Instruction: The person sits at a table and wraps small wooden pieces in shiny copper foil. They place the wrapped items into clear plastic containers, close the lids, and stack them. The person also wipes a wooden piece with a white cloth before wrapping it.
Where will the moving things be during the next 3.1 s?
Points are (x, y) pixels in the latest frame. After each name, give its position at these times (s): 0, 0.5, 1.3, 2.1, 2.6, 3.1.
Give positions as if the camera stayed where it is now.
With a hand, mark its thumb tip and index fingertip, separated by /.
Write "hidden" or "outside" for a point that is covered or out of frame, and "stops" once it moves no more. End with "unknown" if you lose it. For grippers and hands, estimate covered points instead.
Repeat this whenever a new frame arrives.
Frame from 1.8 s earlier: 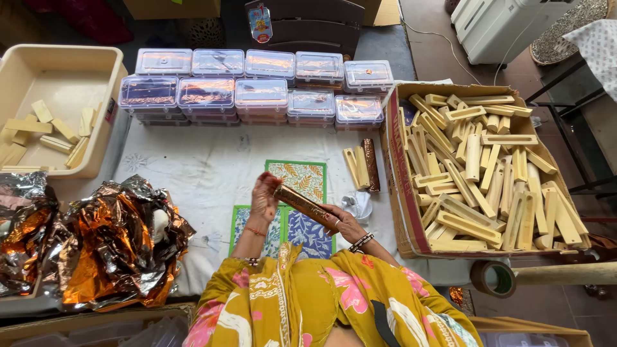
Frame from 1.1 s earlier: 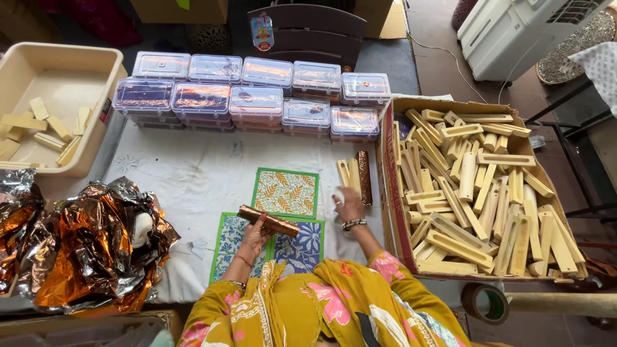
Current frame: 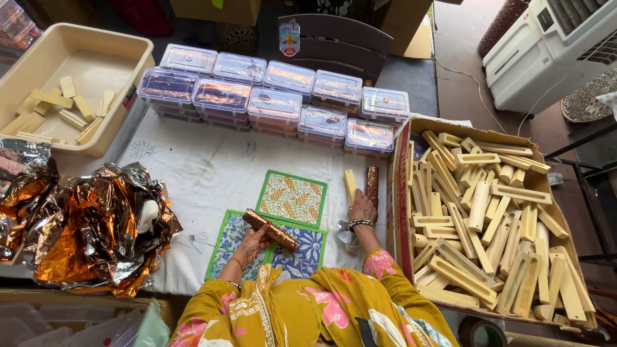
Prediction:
copper foil-wrapped wooden piece: (271, 229) (273, 229) (336, 186) (362, 184) (358, 188) (354, 188)
pale grooved wooden piece: (351, 187) (332, 206) stops
pale grooved wooden piece: (352, 185) (334, 204) stops
left hand: (269, 223)/(272, 225) (271, 222)/(274, 224) (282, 226)/(283, 221) stops
right hand: (352, 206)/(358, 189) (333, 218)/(341, 203) (339, 207)/(347, 194) (356, 201)/(369, 200) (356, 211)/(363, 206) (320, 238)/(325, 223)

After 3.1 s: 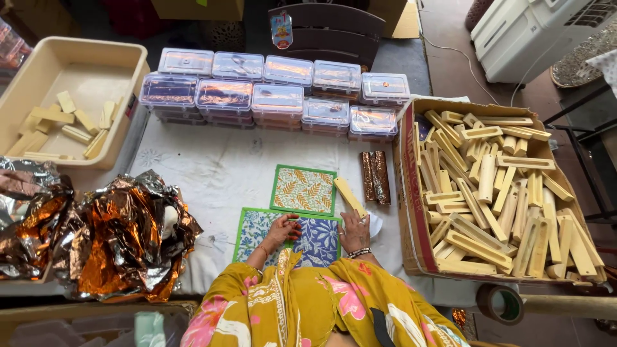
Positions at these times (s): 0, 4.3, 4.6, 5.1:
clear plastic lidded container: hidden hidden outside (384, 214)
left hand: (295, 221)/(299, 217) (283, 214)/(286, 211) (281, 214)/(284, 211) (282, 206)/(287, 203)

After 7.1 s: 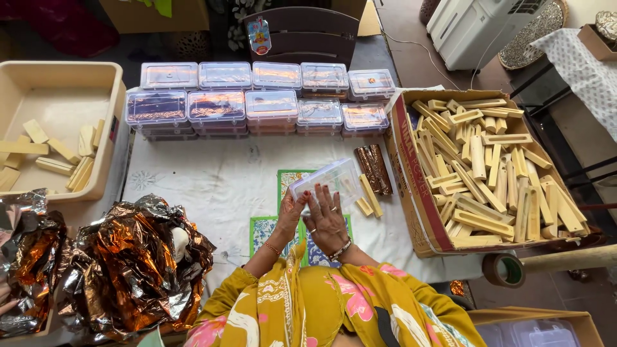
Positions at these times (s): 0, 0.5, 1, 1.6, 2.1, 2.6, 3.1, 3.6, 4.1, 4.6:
small white cloth: (356, 193) (337, 177) (344, 176) (352, 180) (332, 196) (352, 194) (302, 201) (340, 178) (349, 186) (345, 194)
clear plastic lidded container: (326, 185) (316, 190) (316, 201) (315, 196) (305, 192) (320, 202) (321, 191) (320, 210) (313, 197) (306, 193)
left hand: (310, 197)/(307, 183) (307, 203)/(307, 191) (293, 205)/(292, 191) (281, 196)/(282, 186) (302, 204)/(304, 200) (291, 199)/(283, 178) (301, 191)/(299, 187) (310, 208)/(305, 192) (291, 195)/(285, 184) (285, 193)/(284, 182)
right hand: (305, 217)/(309, 193) (309, 190)/(313, 167) (341, 176)/(346, 165) (355, 184)/(347, 176) (336, 197)/(325, 195) (348, 198)/(346, 187) (298, 225)/(301, 198) (341, 178)/(347, 159) (348, 187)/(348, 176) (341, 203)/(340, 188)

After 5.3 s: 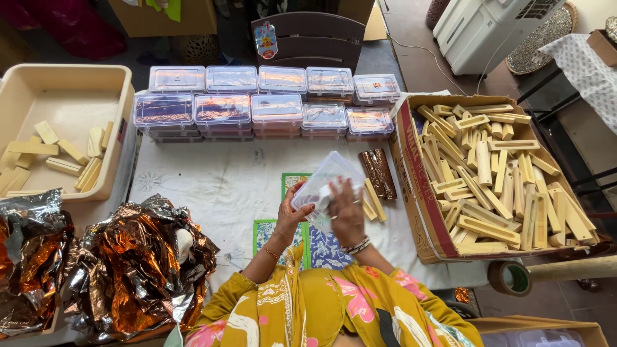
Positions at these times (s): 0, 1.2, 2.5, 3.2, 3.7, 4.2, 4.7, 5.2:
small white cloth: (327, 202) (351, 191) (342, 195) (357, 181) (355, 192) (351, 226) (368, 231) (368, 231)
clear plastic lidded container: (327, 190) (327, 190) (318, 209) (323, 209) (322, 194) (306, 183) (318, 213) (314, 226)
left hand: (314, 207)/(305, 185) (321, 216)/(305, 194) (307, 200)/(306, 187) (312, 208)/(313, 196) (304, 193)/(302, 185) (289, 188)/(284, 177) (309, 219)/(305, 194) (305, 225)/(300, 202)
right hand: (329, 202)/(332, 183) (345, 197)/(341, 186) (337, 205)/(332, 193) (351, 187)/(356, 171) (355, 195)/(355, 175) (355, 238)/(352, 220) (347, 208)/(342, 195) (338, 231)/(341, 224)

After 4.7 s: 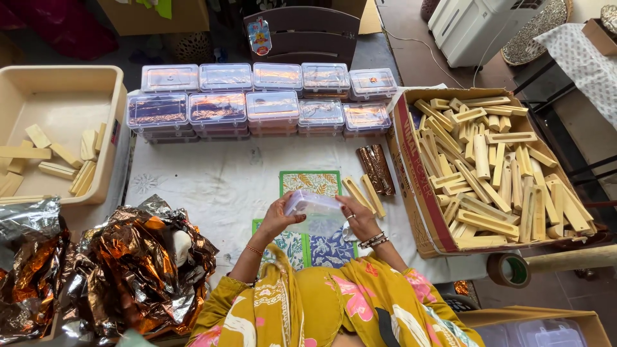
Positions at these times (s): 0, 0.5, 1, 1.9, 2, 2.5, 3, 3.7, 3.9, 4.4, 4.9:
small white cloth: (351, 232) (351, 232) (351, 232) (351, 232) (351, 232) (351, 232) (351, 232) (355, 225) (355, 224) (357, 222) (362, 227)
clear plastic lidded container: (315, 212) (312, 226) (312, 215) (328, 215) (322, 202) (333, 206) (318, 211) (324, 223) (322, 233) (300, 209) (298, 212)
left hand: (306, 219)/(301, 193) (303, 225)/(297, 201) (305, 217)/(296, 196) (315, 225)/(316, 207) (310, 216)/(308, 199) (309, 225)/(303, 184) (316, 218)/(293, 183) (307, 230)/(303, 190) (290, 203)/(296, 204) (280, 207)/(270, 193) (278, 218)/(261, 204)
right hand: (344, 206)/(339, 194) (335, 230)/(339, 222) (339, 223)/(348, 206) (344, 212)/(343, 199) (343, 216)/(343, 203) (359, 204)/(355, 199) (336, 222)/(338, 207) (354, 210)/(348, 210) (352, 210)/(347, 210) (343, 231)/(349, 217) (343, 243)/(346, 223)

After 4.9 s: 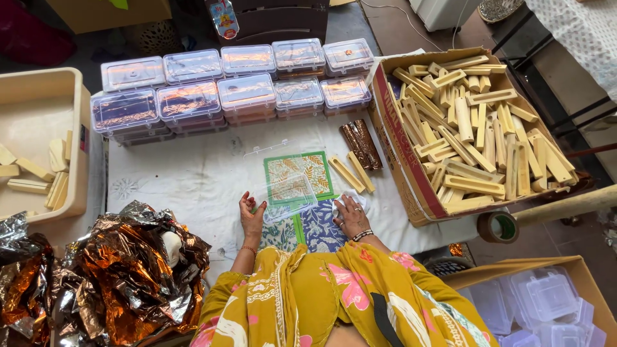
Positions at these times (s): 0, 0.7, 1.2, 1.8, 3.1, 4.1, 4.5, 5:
left hand: (266, 203)/(248, 192) (271, 211)/(256, 195) (270, 213)/(254, 204) (276, 217)/(262, 206) stops
right hand: (334, 220)/(335, 200) (348, 203)/(352, 189) (368, 183)/(371, 169) (367, 163)/(368, 159) (362, 158)/(369, 148) (361, 157)/(366, 146) stops

